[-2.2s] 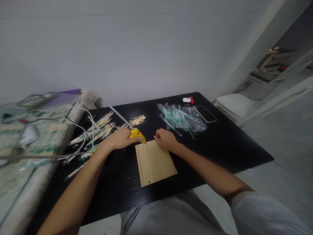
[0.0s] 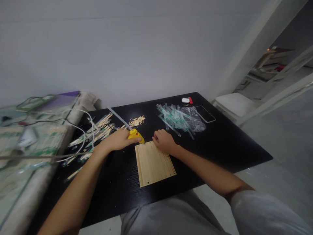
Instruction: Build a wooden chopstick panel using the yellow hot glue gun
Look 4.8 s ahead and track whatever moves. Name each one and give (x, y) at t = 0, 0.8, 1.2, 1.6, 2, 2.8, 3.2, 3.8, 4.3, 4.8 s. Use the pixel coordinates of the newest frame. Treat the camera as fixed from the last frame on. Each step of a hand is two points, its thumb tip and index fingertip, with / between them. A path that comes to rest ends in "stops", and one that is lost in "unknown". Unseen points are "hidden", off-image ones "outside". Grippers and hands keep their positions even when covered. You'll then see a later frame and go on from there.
yellow hot glue gun: (135, 134) (136, 134) (137, 135) (133, 135) (131, 133) (146, 132) (152, 133) (152, 133) (151, 132) (150, 132)
left hand: (142, 139)/(126, 144) (142, 138)/(128, 143) (142, 139)/(129, 144) (139, 139)/(124, 144) (137, 137)/(123, 142) (151, 136)/(144, 141) (158, 136)/(148, 141) (158, 136)/(149, 142) (157, 136)/(147, 141) (155, 136)/(145, 141)
right hand: (154, 137)/(156, 139) (153, 137)/(156, 139) (154, 137)/(155, 139) (154, 137)/(155, 139) (153, 138)/(156, 139) (161, 140)/(159, 133) (161, 146)/(158, 129) (161, 145)/(159, 133) stops

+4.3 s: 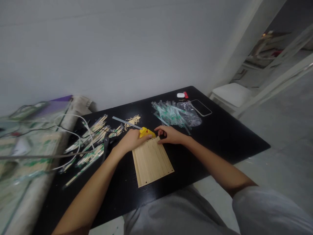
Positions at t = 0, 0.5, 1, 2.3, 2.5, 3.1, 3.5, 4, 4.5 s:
yellow hot glue gun: (146, 132) (145, 132) (143, 132) (142, 133) (142, 132) (140, 132) (140, 132) (138, 132) (136, 133)
left hand: (152, 135)/(142, 141) (150, 135)/(141, 141) (149, 135)/(137, 142) (147, 135)/(134, 142) (147, 135)/(134, 142) (146, 136)/(133, 142) (146, 135)/(132, 142) (145, 135)/(130, 142) (142, 136)/(128, 143)

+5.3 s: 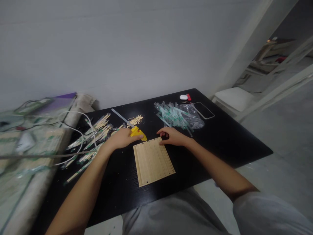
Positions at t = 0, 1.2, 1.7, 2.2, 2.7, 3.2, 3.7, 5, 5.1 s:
yellow hot glue gun: (137, 133) (136, 132) (134, 132) (134, 133) (127, 132) (126, 140) (127, 145) (134, 131) (135, 131)
wooden chopstick panel: (153, 161) (153, 161) (153, 161) (153, 160) (154, 161) (153, 160) (157, 154) stops
left hand: (144, 136)/(130, 142) (141, 136)/(126, 142) (140, 136)/(125, 142) (140, 137)/(125, 143) (134, 135)/(125, 143) (132, 139)/(133, 148) (131, 145)/(132, 157) (139, 128)/(133, 138) (140, 129)/(133, 139)
right hand: (160, 144)/(157, 135) (159, 144)/(157, 135) (159, 144)/(157, 136) (159, 144)/(157, 135) (161, 142)/(159, 134) (163, 178)/(160, 154) (173, 155)/(171, 143) (155, 141)/(152, 136) (155, 141)/(152, 136)

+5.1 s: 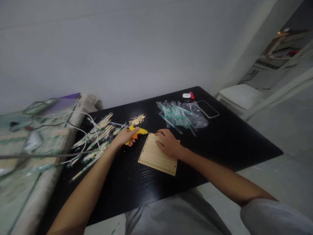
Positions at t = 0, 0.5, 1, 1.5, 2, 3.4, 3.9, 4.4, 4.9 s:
yellow hot glue gun: (136, 131) (136, 132) (134, 135) (133, 137) (132, 140) (128, 150) (127, 154) (126, 155) (131, 146)
left hand: (142, 128)/(135, 138) (141, 131)/(134, 140) (140, 133)/(132, 143) (139, 135)/(131, 145) (137, 138)/(129, 148) (133, 148)/(124, 159) (132, 152)/(122, 164) (131, 153)/(121, 164) (135, 143)/(127, 156)
right hand: (157, 141)/(154, 136) (157, 141)/(154, 136) (157, 141)/(155, 137) (156, 136)/(153, 137) stops

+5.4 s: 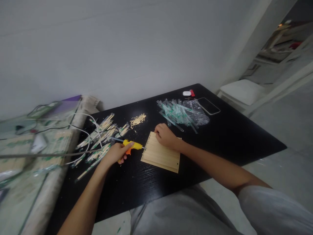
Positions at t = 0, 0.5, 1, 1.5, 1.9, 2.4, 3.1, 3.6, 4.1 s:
yellow hot glue gun: (131, 145) (131, 150) (127, 146) (115, 135) (116, 135) (116, 135) (129, 141) (128, 146) (128, 140)
left hand: (136, 143)/(128, 154) (135, 148)/(126, 158) (131, 147)/(123, 154) (115, 132)/(116, 147) (116, 132)/(117, 148) (116, 133)/(117, 148) (132, 141)/(129, 152) (130, 144)/(122, 157) (130, 140)/(126, 149)
right hand: (158, 133)/(155, 135) (158, 133)/(156, 135) (158, 133)/(155, 135) (145, 150)/(144, 152) (144, 152)/(143, 155) (142, 148)/(143, 150) (156, 111)/(159, 109) (160, 120)/(161, 120) (158, 131)/(161, 129)

